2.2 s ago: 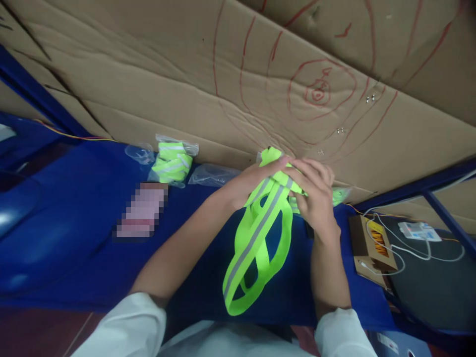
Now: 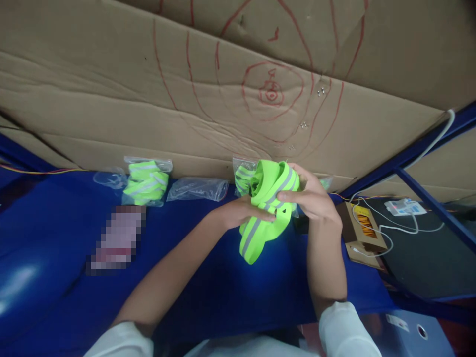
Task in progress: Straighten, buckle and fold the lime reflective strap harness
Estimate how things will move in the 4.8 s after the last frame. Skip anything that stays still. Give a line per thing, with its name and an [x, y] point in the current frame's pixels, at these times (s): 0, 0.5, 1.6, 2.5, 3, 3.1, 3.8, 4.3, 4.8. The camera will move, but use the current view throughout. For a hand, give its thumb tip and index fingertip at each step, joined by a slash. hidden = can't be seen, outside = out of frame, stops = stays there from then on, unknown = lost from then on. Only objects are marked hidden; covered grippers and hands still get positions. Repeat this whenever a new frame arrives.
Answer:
lime reflective strap harness: [269, 198] [263, 193] [250, 193] [266, 193] [256, 208] [257, 204] [273, 192] [253, 174] [247, 180]
left hand: [278, 220]/[282, 205] [276, 202]/[276, 203] [265, 207]/[264, 187] [263, 208]/[248, 129] [267, 173]/[269, 163] [262, 167]/[260, 155] [278, 203]/[283, 190] [263, 172]/[268, 165] [242, 159]/[240, 159]
right hand: [274, 196]/[275, 172] [273, 183]/[276, 160] [270, 179]/[261, 152] [271, 167]/[261, 170] [257, 172]/[252, 177] [259, 170]/[251, 174] [289, 158]/[287, 176] [274, 170]/[271, 163] [249, 187]/[249, 181]

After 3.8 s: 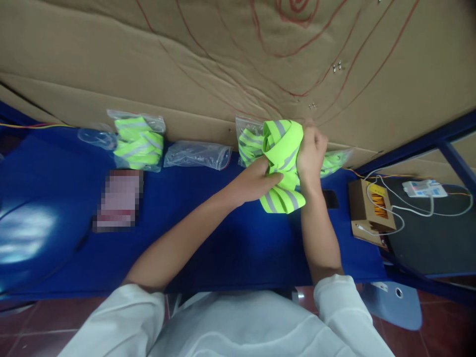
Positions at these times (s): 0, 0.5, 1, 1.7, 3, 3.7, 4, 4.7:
lime reflective strap harness: [283, 165] [261, 139] [253, 147] [251, 252] [264, 205] [277, 207] [275, 209] [272, 223]
empty clear plastic bag: [197, 155] [197, 155] [197, 155] [197, 155] [203, 200] [216, 201] [213, 198] [210, 217]
left hand: [288, 178]/[295, 163] [274, 136]/[281, 127] [246, 117]/[244, 119] [236, 277]/[229, 221] [242, 217]/[248, 182] [258, 223]/[261, 194] [252, 214]/[263, 188] [258, 239]/[257, 205]
right hand: [308, 120]/[302, 146] [289, 133]/[285, 125] [255, 155]/[255, 148] [249, 250]/[250, 231] [264, 201]/[265, 191] [277, 202]/[281, 195] [277, 206]/[279, 191] [271, 213]/[272, 205]

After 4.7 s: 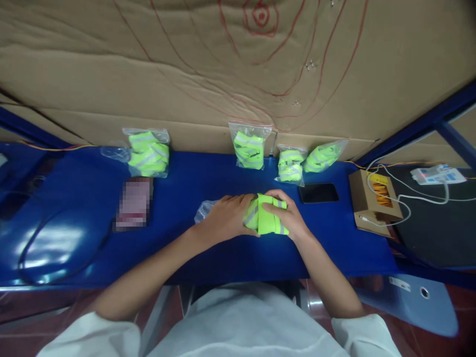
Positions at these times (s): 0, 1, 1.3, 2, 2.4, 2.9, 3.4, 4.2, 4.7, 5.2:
lime reflective strap harness: [268, 215] [266, 216] [257, 227] [262, 213] [250, 213] [249, 214] [245, 220] [246, 227] [237, 231] [239, 231]
empty clear plastic bag: [210, 212] [211, 223] [191, 228] [198, 224] [194, 209] [214, 237] [189, 255] [194, 246] [180, 234] [186, 232]
left hand: [256, 232]/[254, 200] [246, 228]/[265, 207] [248, 244]/[249, 200] [239, 238]/[237, 202] [242, 227]/[238, 194] [235, 242]/[228, 201] [242, 251]/[236, 213] [247, 244]/[243, 207] [233, 242]/[229, 201] [237, 249]/[239, 206]
right hand: [264, 205]/[266, 199] [262, 202]/[265, 199] [255, 208]/[255, 208] [264, 199]/[267, 196] [247, 202]/[248, 199] [247, 202]/[251, 192] [244, 211]/[247, 200] [242, 216]/[240, 207] [241, 246]/[232, 224] [239, 244]/[233, 219]

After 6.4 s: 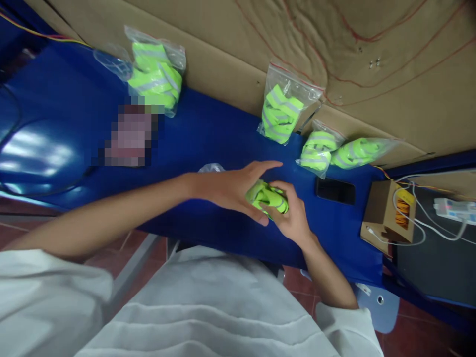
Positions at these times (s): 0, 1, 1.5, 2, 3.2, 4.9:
lime reflective strap harness: [268, 198] [262, 196] [267, 182] [259, 186] [260, 189] [288, 191]
empty clear plastic bag: [213, 172] [234, 187] [224, 166] [208, 164] [207, 177] [207, 138]
left hand: [267, 224]/[281, 166] [236, 202]/[266, 159] [239, 199]/[262, 146] [244, 206]/[259, 162] [250, 216]/[263, 172] [280, 222]/[278, 171]
right hand: [265, 206]/[268, 187] [266, 200]/[268, 184] [273, 197]/[266, 185] [257, 204]/[258, 180] [252, 206]/[254, 193] [314, 178]/[298, 173]

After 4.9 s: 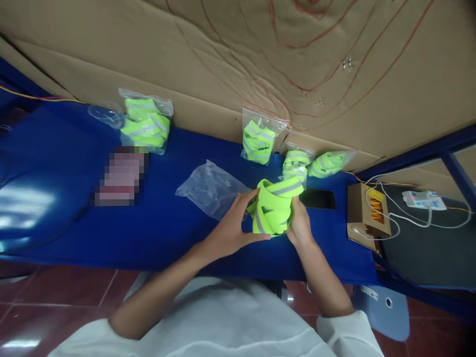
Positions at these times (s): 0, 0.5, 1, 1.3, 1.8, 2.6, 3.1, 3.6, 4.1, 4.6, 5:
lime reflective strap harness: [274, 206] [273, 208] [272, 209] [246, 224] [225, 218] [222, 281] [231, 269] [251, 242] [254, 244] [274, 257] [276, 246]
left hand: [270, 236]/[262, 191] [251, 233]/[255, 215] [222, 220]/[232, 213] [205, 224]/[215, 221] [191, 215]/[193, 217] [196, 280]/[207, 230] [190, 252]/[185, 232] unknown

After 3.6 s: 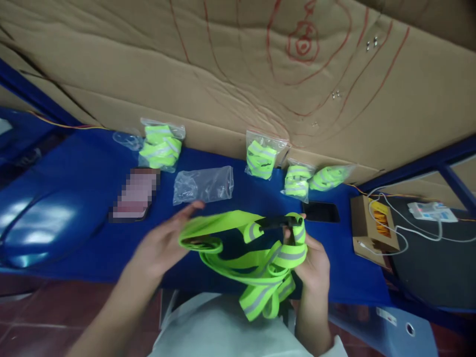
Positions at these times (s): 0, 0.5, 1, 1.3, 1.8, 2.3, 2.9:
lime reflective strap harness: [257, 256] [260, 258] [280, 271] [281, 260] [263, 240] [269, 242] [272, 251]
right hand: [299, 230]/[302, 220] [334, 250]/[334, 226] [314, 262]/[311, 244] [316, 261]/[320, 256] [261, 263]/[262, 226] [270, 251]/[270, 229] [296, 254]/[283, 231]

